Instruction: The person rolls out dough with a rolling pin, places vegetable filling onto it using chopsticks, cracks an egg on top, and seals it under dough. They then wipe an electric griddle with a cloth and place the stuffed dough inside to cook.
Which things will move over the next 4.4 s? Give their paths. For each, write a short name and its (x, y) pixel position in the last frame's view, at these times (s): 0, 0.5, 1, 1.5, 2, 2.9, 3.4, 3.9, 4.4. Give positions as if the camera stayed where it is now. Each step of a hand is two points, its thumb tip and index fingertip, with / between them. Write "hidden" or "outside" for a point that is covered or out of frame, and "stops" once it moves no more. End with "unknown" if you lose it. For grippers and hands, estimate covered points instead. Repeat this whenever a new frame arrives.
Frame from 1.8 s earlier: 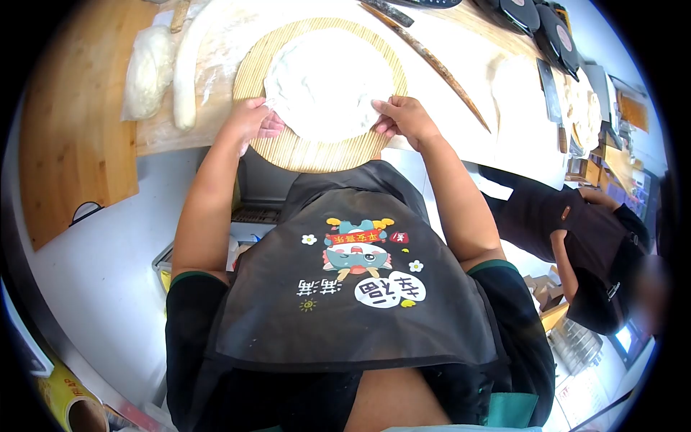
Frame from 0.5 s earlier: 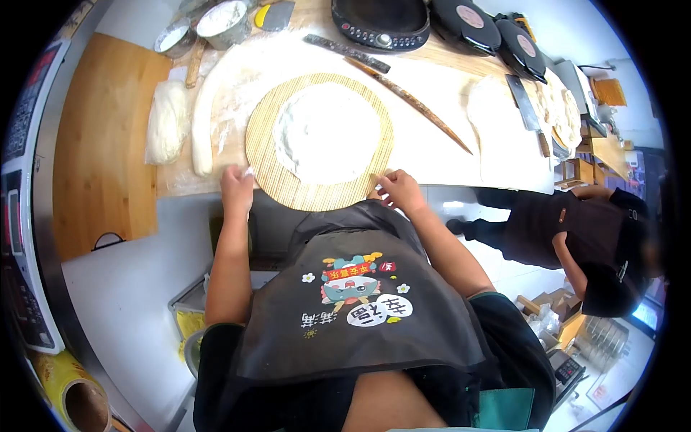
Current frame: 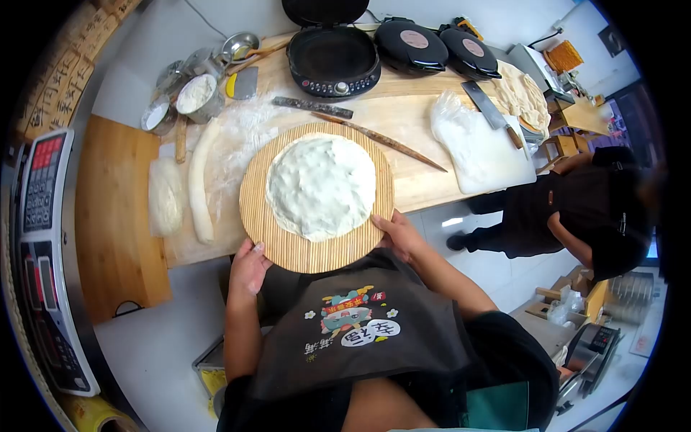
round bamboo tray: (316, 197) (341, 117) (338, 74) (338, 65) (339, 53) (276, 206) (287, 186) (294, 179) (300, 173)
round stuffed dough flatbread: (321, 186) (338, 94) (331, 58) (330, 51) (332, 45) (334, 56) stops
left hand: (261, 244)/(264, 229) (282, 150)/(283, 142) (285, 94)/(286, 90) (282, 78)/(283, 76) (283, 57)/(283, 52) (242, 269)/(221, 249) (285, 198)/(274, 178) (300, 190)/(290, 172) (332, 192)/(324, 163)
right hand: (374, 218)/(370, 206) (397, 127)/(391, 123) (385, 76)/(381, 81) (388, 64)/(380, 68) (389, 56)/(379, 57) (392, 170)/(387, 161) (415, 165)/(410, 150) (416, 168)/(414, 151) (424, 170)/(421, 153)

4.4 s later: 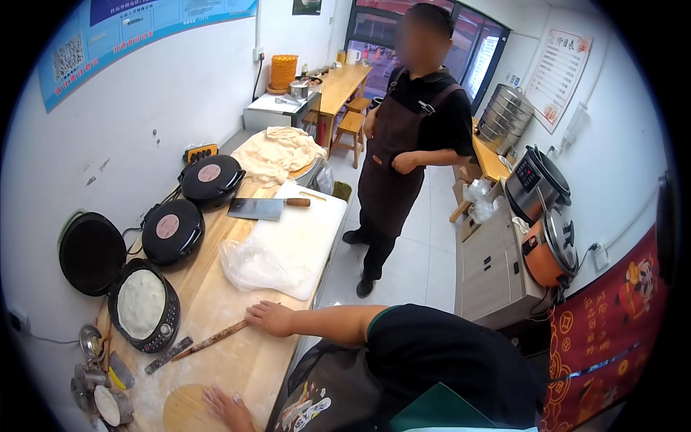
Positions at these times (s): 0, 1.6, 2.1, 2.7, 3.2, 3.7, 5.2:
left hand: (238, 400)/(213, 389) (335, 278)/(346, 278) (259, 349)/(263, 349) (182, 346)/(175, 339) (142, 337)/(131, 326) (135, 336)/(128, 322) (52, 252)/(57, 256)
right hand: (264, 326)/(249, 317) (350, 335)/(334, 342) (373, 319)/(378, 316) (367, 330)/(371, 328) (360, 329)/(366, 329) (331, 322)/(333, 322) (255, 304)/(251, 303)

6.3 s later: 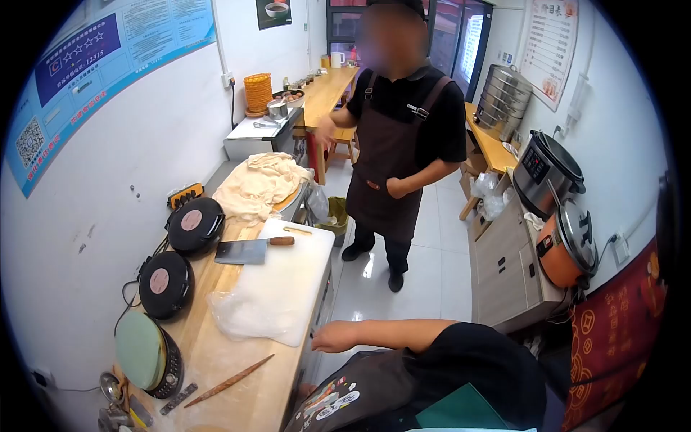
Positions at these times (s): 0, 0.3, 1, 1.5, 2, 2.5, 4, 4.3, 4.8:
left hand: (196, 404)/(187, 398) (228, 401)/(218, 395) outside outside outside (292, 416)/(288, 418) unknown
right hand: (319, 351)/(315, 349) (346, 349)/(342, 347) (311, 369)/(310, 366) (324, 379)/(323, 382) (323, 396)/(319, 394) (323, 334)/(321, 331) unknown

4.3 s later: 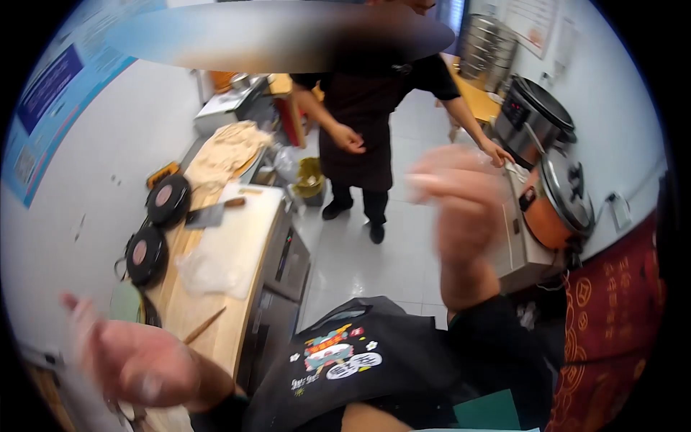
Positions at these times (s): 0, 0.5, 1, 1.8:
left hand: (146, 363)/(96, 307) (250, 342)/(226, 325) (257, 342)/(228, 328) unknown
right hand: (440, 205)/(418, 199) (402, 301)/(406, 302) (407, 302)/(410, 303) (403, 303)/(409, 307)

